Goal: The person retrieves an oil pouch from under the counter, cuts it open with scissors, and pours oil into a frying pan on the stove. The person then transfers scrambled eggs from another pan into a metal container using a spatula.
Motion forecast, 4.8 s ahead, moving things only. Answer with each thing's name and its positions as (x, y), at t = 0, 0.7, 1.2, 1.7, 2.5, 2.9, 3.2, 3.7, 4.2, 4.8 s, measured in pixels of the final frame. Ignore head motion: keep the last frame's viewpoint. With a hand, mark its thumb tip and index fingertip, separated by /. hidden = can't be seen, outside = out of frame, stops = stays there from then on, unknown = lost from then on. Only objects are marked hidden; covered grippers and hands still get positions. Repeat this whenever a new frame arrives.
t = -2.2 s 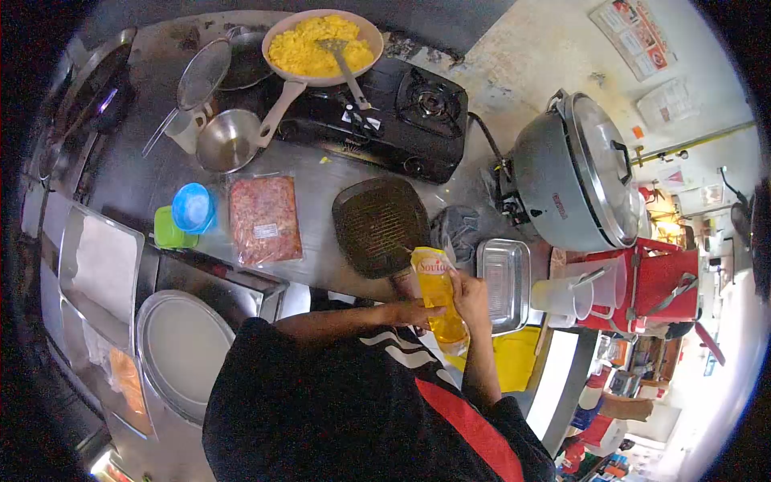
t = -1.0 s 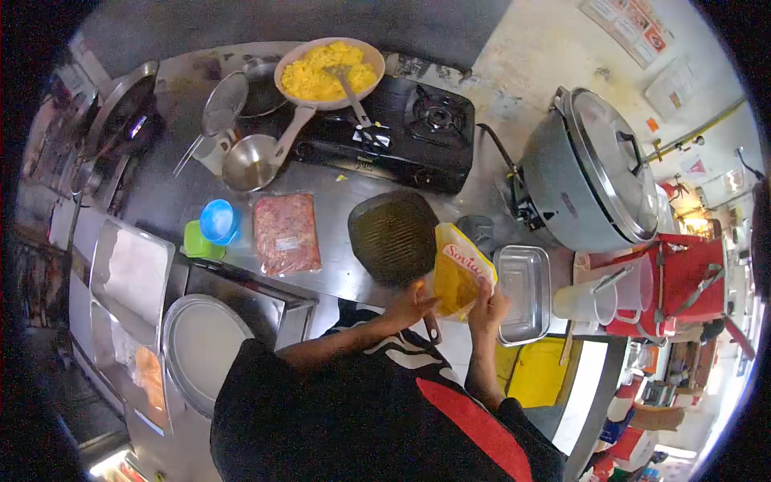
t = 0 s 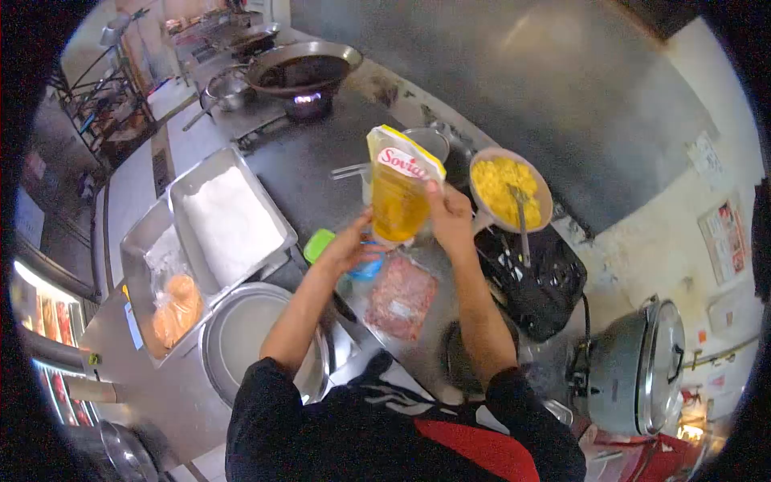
yellow cooking oil pouch: (401, 183) (363, 200) stops
black square grill pan: (458, 357) (458, 357) (458, 357) (480, 353) (510, 346) (560, 299) (571, 276) (573, 270) stops
left hand: (371, 214)/(384, 221) (337, 194)/(347, 199) (345, 185)/(349, 185) (352, 205)/(349, 200) (415, 328)/(413, 319) (419, 360)/(419, 355) (402, 355)/(400, 351) (395, 353)/(394, 349) (419, 355)/(418, 354) (428, 353)/(426, 352)
right hand: (431, 186)/(422, 199) (373, 200)/(373, 203) (458, 317)/(468, 303) (468, 412)/(471, 411) (506, 411)/(506, 414) (548, 362)/(545, 366) (556, 323)/(553, 334) (556, 311)/(554, 318) (522, 326)/(526, 324) (516, 322)/(518, 323)

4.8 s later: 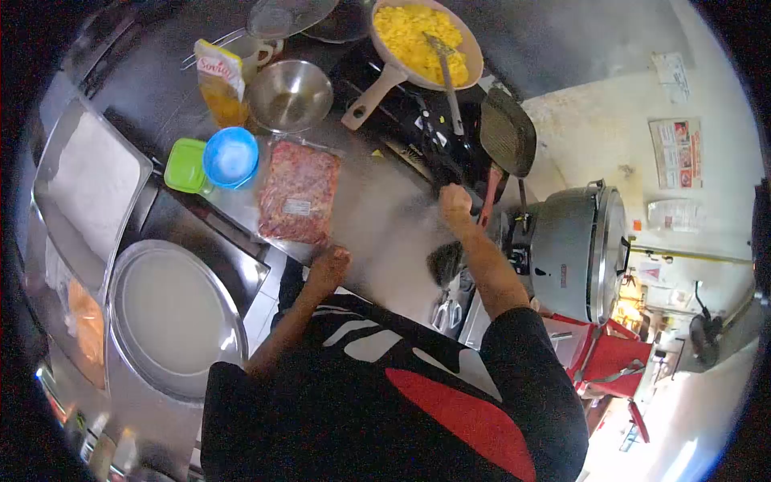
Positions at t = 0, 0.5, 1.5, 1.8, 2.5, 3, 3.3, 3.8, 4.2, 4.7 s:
rectangular metal container: (477, 323) (477, 323) (477, 323) (488, 322) (479, 328) (399, 261) (425, 241) stops
pink frying pan: (426, 43) (426, 43) (426, 43) (426, 43) (426, 43) (426, 43) (428, 43) (424, 45) (427, 48) (421, 142)
grey slotted spatula: (448, 82) (448, 82) (448, 82) (448, 82) (448, 82) (448, 82) (448, 82) (448, 82) (448, 82) (423, 170)
scrambled eggs: (419, 42) (419, 42) (419, 42) (419, 42) (419, 42) (419, 42) (423, 41) (419, 44) (422, 45) (410, 138)
left hand: (347, 256)/(345, 254) (317, 244)/(311, 234) (392, 247)/(392, 239) (397, 277)/(396, 272) (401, 295)/(396, 290) (355, 97)/(355, 95) (391, 81)/(391, 101) (387, 87)/(393, 105) (404, 99)/(403, 107) (394, 251)/(388, 253)
right hand: (444, 197)/(447, 198) (440, 205)/(445, 207) (456, 337)/(454, 337) (482, 355)/(484, 359) (480, 370)/(482, 365) (412, 304)/(413, 306) (448, 289)/(451, 291) (462, 230)/(467, 230) (485, 240)/(497, 240) (463, 245)/(474, 219)

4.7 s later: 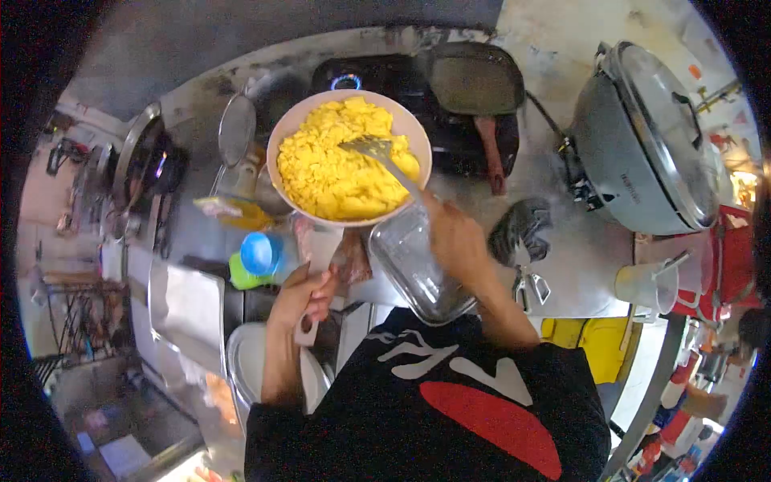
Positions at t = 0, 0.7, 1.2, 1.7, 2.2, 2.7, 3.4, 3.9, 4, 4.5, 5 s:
pink frying pan: (349, 158) (442, 279) (442, 283) (421, 285) (429, 285) (427, 285) (425, 285) (428, 285) (427, 286) (426, 283) (433, 286)
grey slotted spatula: (395, 170) (452, 258) (461, 263) (469, 265) (461, 251) (453, 252) (451, 257) (451, 257) (449, 256) (454, 256) (449, 252)
scrambled eggs: (345, 160) (439, 281) (438, 283) (420, 283) (429, 278) (431, 280) (435, 279) (441, 278) (441, 279) (442, 273) (452, 275)
left hand: (327, 273)/(333, 275) (408, 394)/(411, 388) (374, 372)/(393, 360) (345, 389)/(349, 383) (342, 367)/(350, 374) (359, 343)/(362, 354) (344, 320)/(351, 333) (397, 293)/(393, 304) (386, 298)/(384, 310) (407, 266)/(408, 268) (419, 276)/(413, 287)
right hand: (438, 225)/(432, 192) (503, 291)/(493, 271) (506, 297)/(495, 274) (511, 298)/(501, 278) (500, 290)/(492, 270) (488, 290)/(480, 270) (488, 291)/(481, 270) (488, 292)/(481, 272) (487, 292)/(480, 272) (492, 293)/(486, 273) (491, 286)/(482, 267)

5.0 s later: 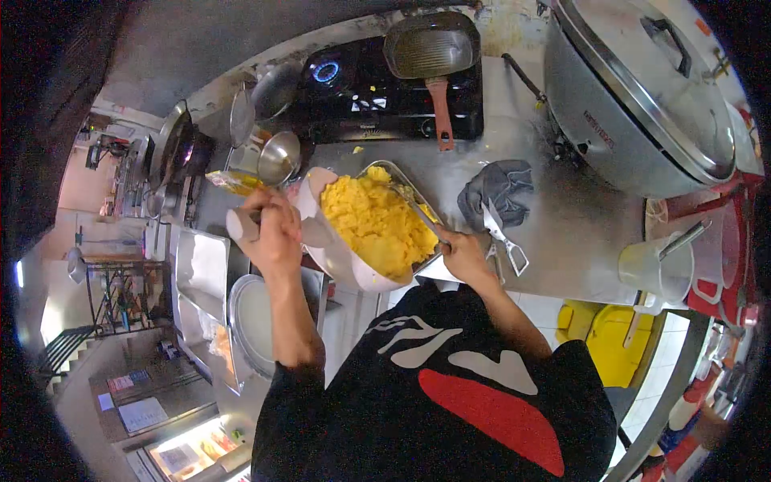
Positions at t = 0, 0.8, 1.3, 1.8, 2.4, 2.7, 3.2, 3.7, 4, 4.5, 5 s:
pink frying pan: (354, 229) (372, 229) (387, 234) (380, 242) (386, 244) (388, 245) (388, 237) (385, 241) (384, 236) (384, 233) (365, 228)
grey slotted spatula: (422, 216) (421, 214) (388, 220) (393, 217) (386, 199) (404, 206) (421, 214) (425, 215) (412, 225) (411, 238) (419, 233)
scrambled eggs: (378, 223) (385, 226) (384, 230) (391, 232) (396, 229) (397, 227) (397, 231) (397, 234) (396, 234) (400, 226) (400, 226)
left hand: (274, 196)/(270, 203) (308, 174)/(303, 184) (330, 185)/(327, 202) (330, 195)/(329, 216) (357, 202)/(351, 214) (367, 209)/(359, 224) (332, 180)/(332, 191) (294, 173)/(292, 192) (306, 152)/(301, 171) (321, 131)/(316, 146) (283, 140)/(273, 163)
right hand: (445, 245)/(437, 225) (448, 248)/(437, 228) (422, 235)/(420, 231) (436, 231)/(437, 229) (423, 204)/(420, 199) (444, 217)/(440, 211) (460, 238)/(451, 234) (462, 236)/(450, 228) (461, 255)/(438, 240) (448, 248)/(451, 246) (469, 237)/(461, 230)

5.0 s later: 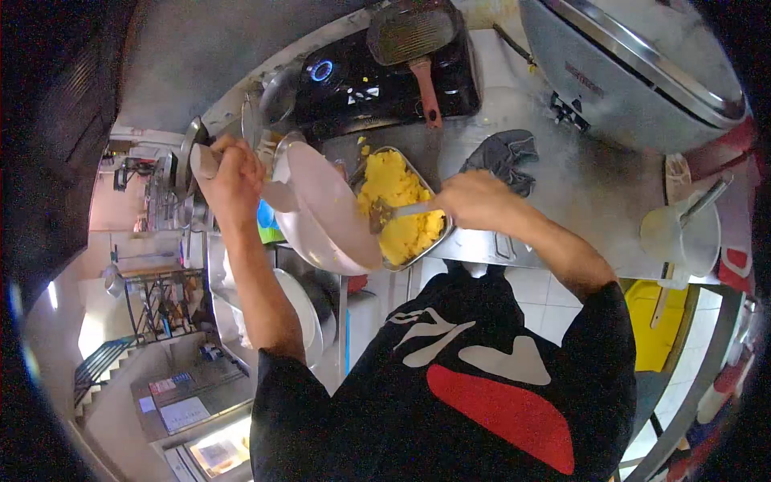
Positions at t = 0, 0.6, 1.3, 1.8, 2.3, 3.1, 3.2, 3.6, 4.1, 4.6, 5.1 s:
pink frying pan: (325, 208) (298, 219) (274, 220) (288, 201) (300, 184) (303, 222) (303, 226) (276, 212) (254, 162) (272, 59) (289, 62)
grey slotted spatula: (402, 211) (402, 185) (381, 201) (353, 244) (345, 237) (348, 198) (345, 181) (369, 219) (394, 190) (389, 210) (384, 186)
left hand: (242, 144)/(235, 164) (206, 189)/(207, 207) (164, 262)/(172, 267) (152, 277)/(160, 275) (157, 269)/(166, 267) (177, 287)/(186, 289) (177, 281)/(185, 282) (166, 268)/(175, 266) (141, 203)/(150, 205) (191, 112)/(196, 115) (242, 131)/(248, 128)
right hand: (454, 210)/(447, 204) (442, 209)/(429, 193) (444, 209)/(423, 199) (418, 248)/(400, 236) (417, 251)/(399, 237) (399, 232)/(389, 215) (412, 216)/(400, 199) (434, 236)/(412, 221) (461, 230)/(451, 212) (428, 265)/(430, 249) (414, 247)/(419, 227)

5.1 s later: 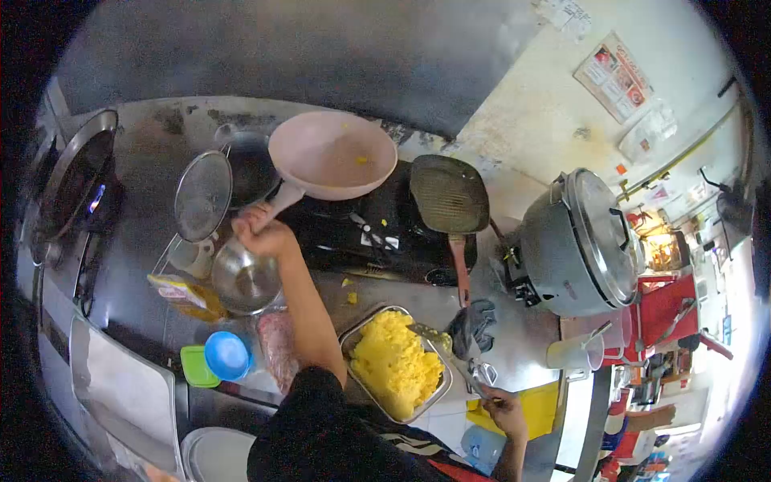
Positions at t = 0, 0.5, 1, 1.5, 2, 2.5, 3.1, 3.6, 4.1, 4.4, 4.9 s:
grey slotted spatula: (455, 359) (447, 356) (445, 366) (407, 293) (390, 298) (472, 338) (361, 194) stops
left hand: (242, 223)/(252, 223) (311, 274)/(312, 276) (306, 255)/(311, 265) (332, 300)/(326, 289) (350, 300)/(344, 298) (394, 345)/(389, 333) (339, 381)/(341, 381) (347, 400)/(357, 393) outside (624, 481)/(623, 474) (588, 388)/(590, 378)
right hand: (482, 403)/(483, 389) (479, 404)/(479, 389) (478, 412)/(478, 396) (455, 331)/(451, 327) (425, 319)/(421, 315) (512, 362)/(503, 350) (397, 223)/(396, 212) (461, 348)/(458, 345) (498, 352)/(498, 347) (492, 361)/(492, 357) (482, 390)/(501, 367)

